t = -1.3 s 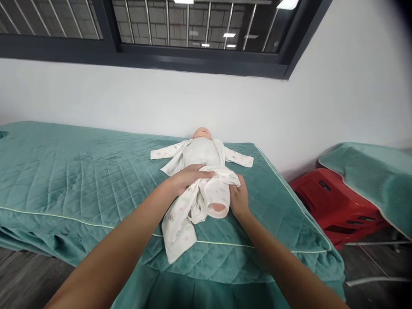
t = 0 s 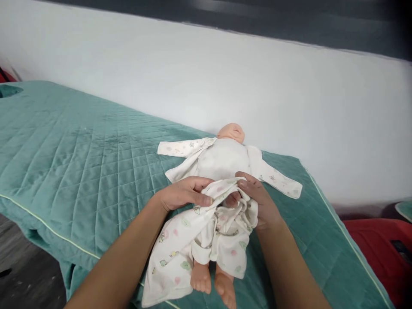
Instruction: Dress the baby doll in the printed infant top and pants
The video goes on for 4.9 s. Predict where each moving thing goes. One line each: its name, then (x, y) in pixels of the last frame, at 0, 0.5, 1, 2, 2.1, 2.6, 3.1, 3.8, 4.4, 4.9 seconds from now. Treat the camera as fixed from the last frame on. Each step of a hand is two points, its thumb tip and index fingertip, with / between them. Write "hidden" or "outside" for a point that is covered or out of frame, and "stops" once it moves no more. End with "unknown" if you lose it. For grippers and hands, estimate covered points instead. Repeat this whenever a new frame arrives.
white printed infant pants: (203, 233) (203, 231) (204, 232) (211, 225) (211, 226) (209, 227) (207, 229) (231, 286) (211, 277) (213, 275)
baby doll: (222, 180) (224, 180) (226, 179) (228, 180) (229, 180) (227, 179) (227, 181) (233, 193) (228, 193) (229, 192)
left hand: (215, 203)/(227, 194) (213, 184)/(216, 179) (214, 199)/(219, 179) (209, 187)/(214, 180) (210, 184)/(210, 183) (212, 210)/(214, 203) (211, 194)/(217, 191) outside/(220, 293) (174, 274)/(171, 277) outside/(191, 257)
right hand: (238, 180)/(242, 195) (223, 192)/(218, 190) (226, 180)/(229, 191) (222, 192)/(211, 182) (214, 215)/(205, 197) (228, 186)/(214, 181) (212, 225)/(200, 199) (215, 235)/(208, 231) (204, 245)/(211, 244) (198, 247)/(211, 244)

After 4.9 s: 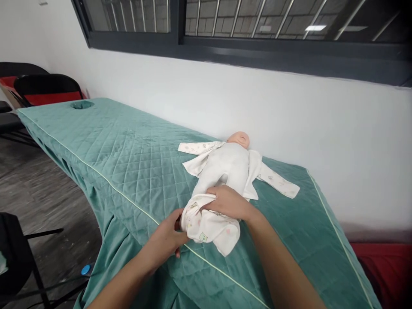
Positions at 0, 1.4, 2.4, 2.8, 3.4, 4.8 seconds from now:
white printed infant pants: (209, 223) (209, 199) (209, 200) (211, 200) (219, 200) (216, 194)
left hand: (196, 235)/(196, 213) (198, 170)/(202, 169) (197, 176)/(197, 174) (197, 172)/(197, 172) (241, 184)/(227, 185) (228, 167)/(227, 167)
right hand: (201, 205)/(210, 207) (214, 183)/(213, 183) (214, 188)/(208, 184) (216, 185)/(213, 181) (246, 177)/(244, 181) (237, 184)/(238, 186)

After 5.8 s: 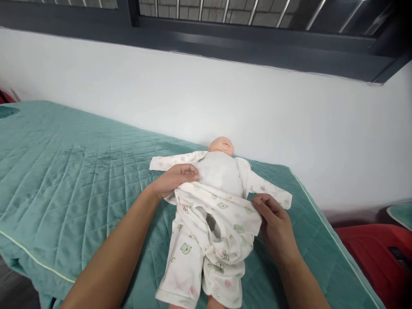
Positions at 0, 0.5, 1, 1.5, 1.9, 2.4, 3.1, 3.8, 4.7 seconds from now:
left hand: (201, 176)/(197, 177) (190, 194)/(191, 190) (188, 189)/(187, 185) (191, 191)/(193, 188) (192, 191)/(197, 188) (195, 191)/(200, 187) (196, 190)/(203, 187) (196, 190)/(203, 188) (196, 186)/(201, 187)
right hand: (255, 198)/(255, 204) (239, 211)/(241, 212) (244, 204)/(244, 200) (238, 207)/(240, 200) (244, 203)/(241, 194) (244, 203)/(240, 192) (242, 205)/(238, 193) (242, 204)/(240, 186) (242, 201)/(242, 182)

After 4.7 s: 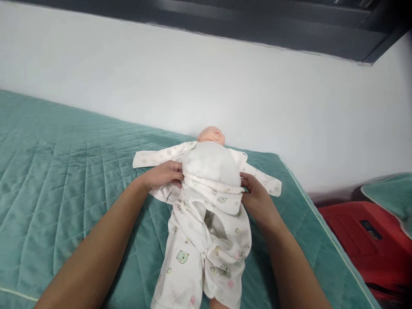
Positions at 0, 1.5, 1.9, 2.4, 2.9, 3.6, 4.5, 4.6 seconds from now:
white printed infant pants: (206, 236) (206, 239) (206, 239) (204, 240) (203, 244) (202, 231) stops
left hand: (184, 180)/(190, 181) (184, 178)/(187, 181) (175, 169)/(179, 173) (186, 171)/(194, 177) (199, 185)/(197, 182) (198, 161)/(191, 164) (178, 174)/(180, 170) (178, 175)/(180, 172)
right hand: (233, 192)/(233, 173) (223, 192)/(228, 171) (227, 188)/(226, 171) (230, 184)/(234, 172) (225, 187)/(228, 187) (220, 167)/(225, 174) (233, 186)/(231, 184) (233, 186)/(231, 183)

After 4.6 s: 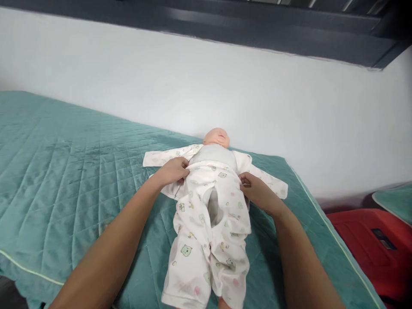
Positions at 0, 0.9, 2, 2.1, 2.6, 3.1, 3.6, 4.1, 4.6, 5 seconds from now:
left hand: (186, 174)/(188, 172) (189, 180)/(195, 172) (191, 183)/(193, 179) (190, 183)/(192, 180) (197, 173)/(192, 178) (192, 162)/(186, 171) (191, 177)/(195, 176) (190, 168)/(189, 167) (198, 169)/(202, 171) (206, 168)/(208, 161)
right hand: (240, 187)/(238, 184) (239, 180)/(239, 167) (247, 183)/(245, 182) (242, 186)/(241, 184) (239, 182)/(239, 186) (242, 178)/(246, 186) (239, 182)/(238, 183) (238, 181)/(233, 180) (235, 182)/(228, 177) (234, 178)/(227, 172)

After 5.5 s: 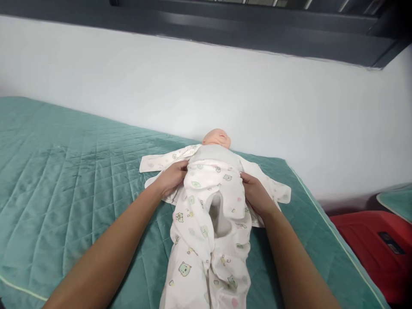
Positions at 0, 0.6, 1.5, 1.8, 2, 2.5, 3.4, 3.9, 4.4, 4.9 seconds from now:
white printed infant pants: (211, 233) (209, 233) (208, 238) (209, 239) (208, 227) (209, 223) (210, 215) (209, 210) (206, 223) (206, 224)
left hand: (195, 176)/(202, 168) (191, 170)/(196, 165) (204, 172)/(201, 173) (204, 169)/(197, 172) (202, 154)/(198, 157) (203, 154)/(203, 155) (201, 150)/(205, 151) (188, 168)/(193, 157) (164, 250)/(175, 234) (162, 298)/(166, 294)
right hand: (232, 181)/(226, 176) (240, 175)/(239, 173) (224, 179)/(228, 181) (225, 175)/(229, 181) (223, 159)/(229, 167) (225, 159)/(229, 165) (225, 156)/(219, 153) (233, 176)/(230, 162) (237, 256)/(230, 234) (194, 296)/(185, 293)

